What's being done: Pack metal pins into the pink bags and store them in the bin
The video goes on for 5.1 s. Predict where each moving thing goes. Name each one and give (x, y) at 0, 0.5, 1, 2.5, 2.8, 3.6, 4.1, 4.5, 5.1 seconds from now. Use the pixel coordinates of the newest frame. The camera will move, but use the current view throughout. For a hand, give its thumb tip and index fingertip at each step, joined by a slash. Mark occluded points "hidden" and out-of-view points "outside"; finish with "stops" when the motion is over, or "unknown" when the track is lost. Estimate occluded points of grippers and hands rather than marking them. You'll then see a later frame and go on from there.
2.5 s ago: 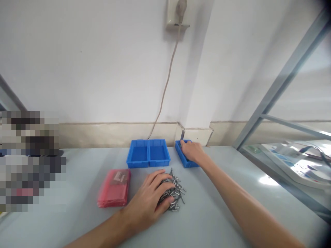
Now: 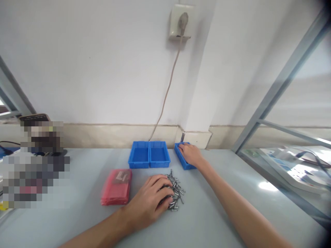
bunch of green plastic bags: hidden hidden hidden hidden hidden (182, 149) (187, 148) (189, 143) (196, 154)
left hand: (171, 199)/(175, 196) (171, 200)/(175, 198) (171, 200)/(175, 198) (169, 200)/(174, 192) (169, 199)/(174, 192) (169, 200)/(173, 194) (179, 241)/(179, 201) stops
right hand: (179, 153)/(180, 148) (180, 151)/(180, 146) (179, 151)/(180, 146) (179, 150)/(181, 146) (178, 147)/(182, 147) (180, 142)/(183, 142) (184, 138)/(186, 137) (189, 133)/(191, 133) (195, 142)/(197, 144)

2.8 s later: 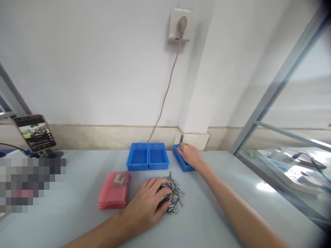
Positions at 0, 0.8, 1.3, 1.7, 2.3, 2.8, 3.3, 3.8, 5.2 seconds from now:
bunch of green plastic bags: hidden (181, 150) (185, 150) (188, 144) (194, 155) (194, 177) (195, 185) (195, 190) (194, 194)
left hand: (168, 202)/(173, 195) (167, 202)/(172, 196) (178, 246)/(178, 204) outside/(180, 203) (178, 247)/(179, 202) (180, 245)/(180, 203) (178, 240)/(180, 203) (179, 239)/(181, 204) (178, 236)/(181, 204)
right hand: (177, 148)/(180, 148) (179, 144)/(182, 143) (183, 139)/(185, 138) (188, 134)/(189, 134) (194, 143)/(195, 146) (184, 167)/(184, 166) (183, 174)/(186, 175) (181, 177)/(187, 179) (186, 163)/(183, 165)

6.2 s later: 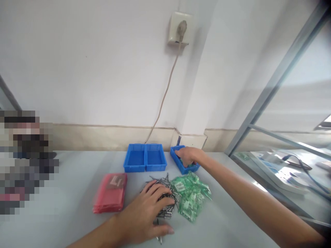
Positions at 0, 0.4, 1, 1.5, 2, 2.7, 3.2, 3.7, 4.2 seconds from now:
bunch of green plastic bags: (184, 162) (183, 161) (184, 161) (184, 161) (184, 154) (223, 196) (223, 207) (229, 211) (220, 223)
left hand: (175, 237)/(177, 205) (175, 237)/(178, 205) (173, 235)/(177, 205) (175, 238)/(178, 204) (173, 233)/(177, 204) (169, 230)/(176, 205) (170, 230)/(176, 205) (170, 229)/(176, 204) (171, 232)/(177, 204)

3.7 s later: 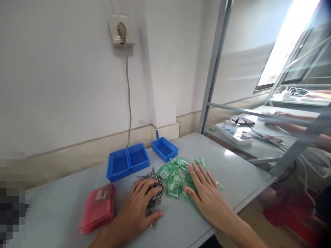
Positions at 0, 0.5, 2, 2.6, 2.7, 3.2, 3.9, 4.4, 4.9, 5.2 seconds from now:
bunch of green plastic bags: (201, 178) (196, 190) stops
blue plastic bin: (118, 165) (118, 165) (120, 165) (136, 157) (136, 157) (136, 157) (132, 162) stops
blue plastic bin: (138, 157) (138, 157) (138, 155) (151, 150) (152, 151) (151, 151) (148, 154) stops
right hand: (186, 186)/(188, 164) (152, 162)/(154, 147) (127, 181)/(126, 169) (143, 169)/(141, 158) (144, 169)/(141, 157) (144, 169)/(140, 156) (147, 174)/(139, 155) (146, 175)/(138, 157) (140, 171)/(137, 158) (138, 168)/(136, 157)

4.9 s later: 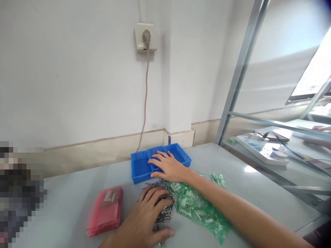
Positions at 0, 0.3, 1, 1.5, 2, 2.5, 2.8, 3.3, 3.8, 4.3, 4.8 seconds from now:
stack of pink plastic bags: (105, 211) (105, 211) (105, 211) (105, 211) (105, 211) (105, 211) (105, 211) (113, 217) (133, 210) (130, 207) (123, 207)
pile of metal pins: (160, 201) (160, 201) (160, 201) (160, 201) (160, 201) (160, 201) (160, 201) (160, 201) (156, 202) (153, 199) (149, 201)
bunch of green plastic bags: (188, 198) (188, 198) (188, 198) (188, 198) (188, 198) (188, 198) (188, 198) (183, 195) (184, 188) stops
bunch of green plastic bags: (214, 214) (214, 214) (214, 214) (214, 214) (214, 214) (214, 214) (212, 202) (209, 190) stops
left hand: (173, 237)/(174, 204) (174, 239)/(174, 204) (174, 239)/(174, 205) (173, 237)/(174, 205) (173, 236)/(174, 204) (153, 226)/(155, 184) (105, 236)/(124, 179) (110, 239)/(130, 202) (135, 228)/(147, 189) (130, 224)/(142, 186) (133, 230)/(139, 183)
right hand: (150, 178)/(148, 163) (148, 174)/(147, 162) (154, 177)/(150, 157) (153, 175)/(160, 167) (155, 165)/(156, 161) (193, 208)/(181, 172) (209, 229)/(199, 189) (192, 207)/(190, 177) outside/(154, 204) (151, 215)/(147, 188) (152, 194)/(149, 198)

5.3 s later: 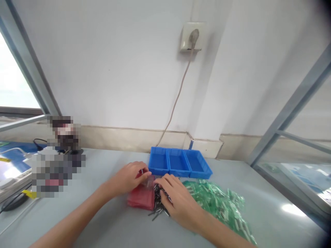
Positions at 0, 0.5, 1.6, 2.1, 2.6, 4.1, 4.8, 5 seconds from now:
stack of pink plastic bags: (142, 193) (148, 190) (140, 193) (134, 201) (137, 202) (126, 196) (128, 190) (132, 191)
pile of metal pins: (164, 199) (167, 197) (166, 188) stops
left hand: (152, 172)/(148, 175) (143, 211)/(157, 182) (126, 208)/(144, 191) (120, 214)/(143, 190) (123, 216)/(145, 191) (108, 214)/(133, 192) (132, 197)/(126, 173) (124, 202)/(132, 174)
right hand: (163, 190)/(155, 186) (169, 184)/(165, 185) (157, 197)/(157, 195) (158, 195)/(153, 189) (158, 197)/(155, 191) stops

